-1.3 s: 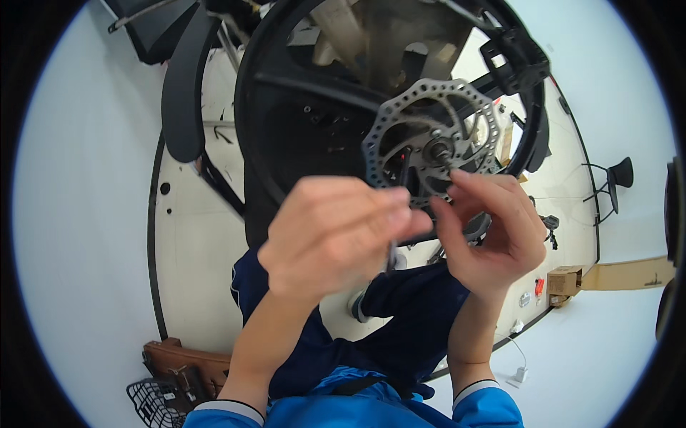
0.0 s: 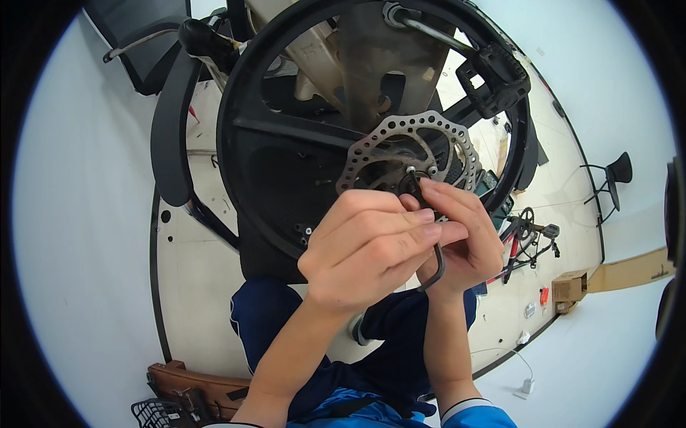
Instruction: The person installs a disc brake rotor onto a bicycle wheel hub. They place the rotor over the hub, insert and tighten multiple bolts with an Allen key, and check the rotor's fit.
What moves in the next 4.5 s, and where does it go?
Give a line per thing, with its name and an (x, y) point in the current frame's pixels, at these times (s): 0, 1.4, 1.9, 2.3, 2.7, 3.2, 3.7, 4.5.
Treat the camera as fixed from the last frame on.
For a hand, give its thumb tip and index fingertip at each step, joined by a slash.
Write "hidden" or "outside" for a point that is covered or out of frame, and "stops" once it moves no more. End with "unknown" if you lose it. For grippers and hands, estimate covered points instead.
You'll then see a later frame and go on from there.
black L-shaped Allen key: (433, 230) (440, 232) (199, 168) (242, 159) (375, 290) (458, 225) (460, 224) (464, 220)
small silver bolt: (411, 169) (412, 168) (379, 285) (340, 221) (340, 222) (342, 226) hidden hidden
left hand: (427, 224)/(438, 221) (433, 217)/(429, 219) (176, 176)/(179, 164) (246, 147)/(236, 149) (384, 224)/(359, 224) (453, 242)/(466, 229) (465, 231)/(474, 219) (453, 224)/(475, 220)
right hand: (424, 203)/(429, 184) (412, 188)/(423, 165) (353, 268)/(350, 263) (343, 228)/(342, 218) (391, 287)/(390, 275) (434, 211)/(455, 189) (438, 209)/(454, 185) (439, 208)/(447, 182)

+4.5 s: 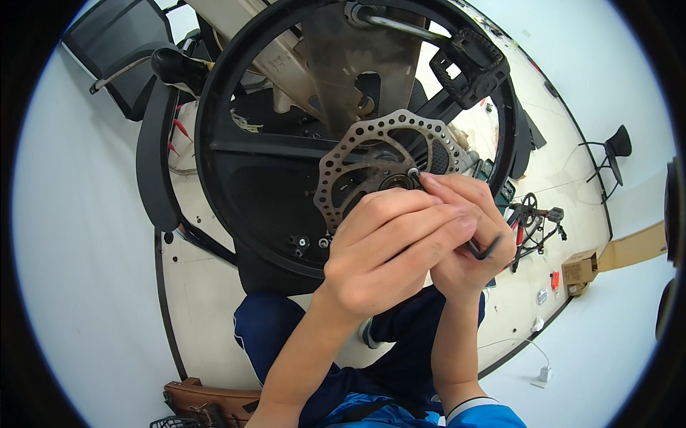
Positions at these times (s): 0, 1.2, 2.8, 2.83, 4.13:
black L-shaped Allen key: (452, 219) (445, 228) (259, 179) (259, 180) hidden
left hand: (441, 225)/(462, 220) (442, 229)/(461, 221) (245, 171)/(238, 168) (245, 171)/(238, 168) (323, 203)/(313, 195)
right hand: (427, 209)/(432, 182) (415, 194)/(421, 165) (423, 180)/(430, 161) (422, 180)/(430, 162) (346, 279)/(344, 259)

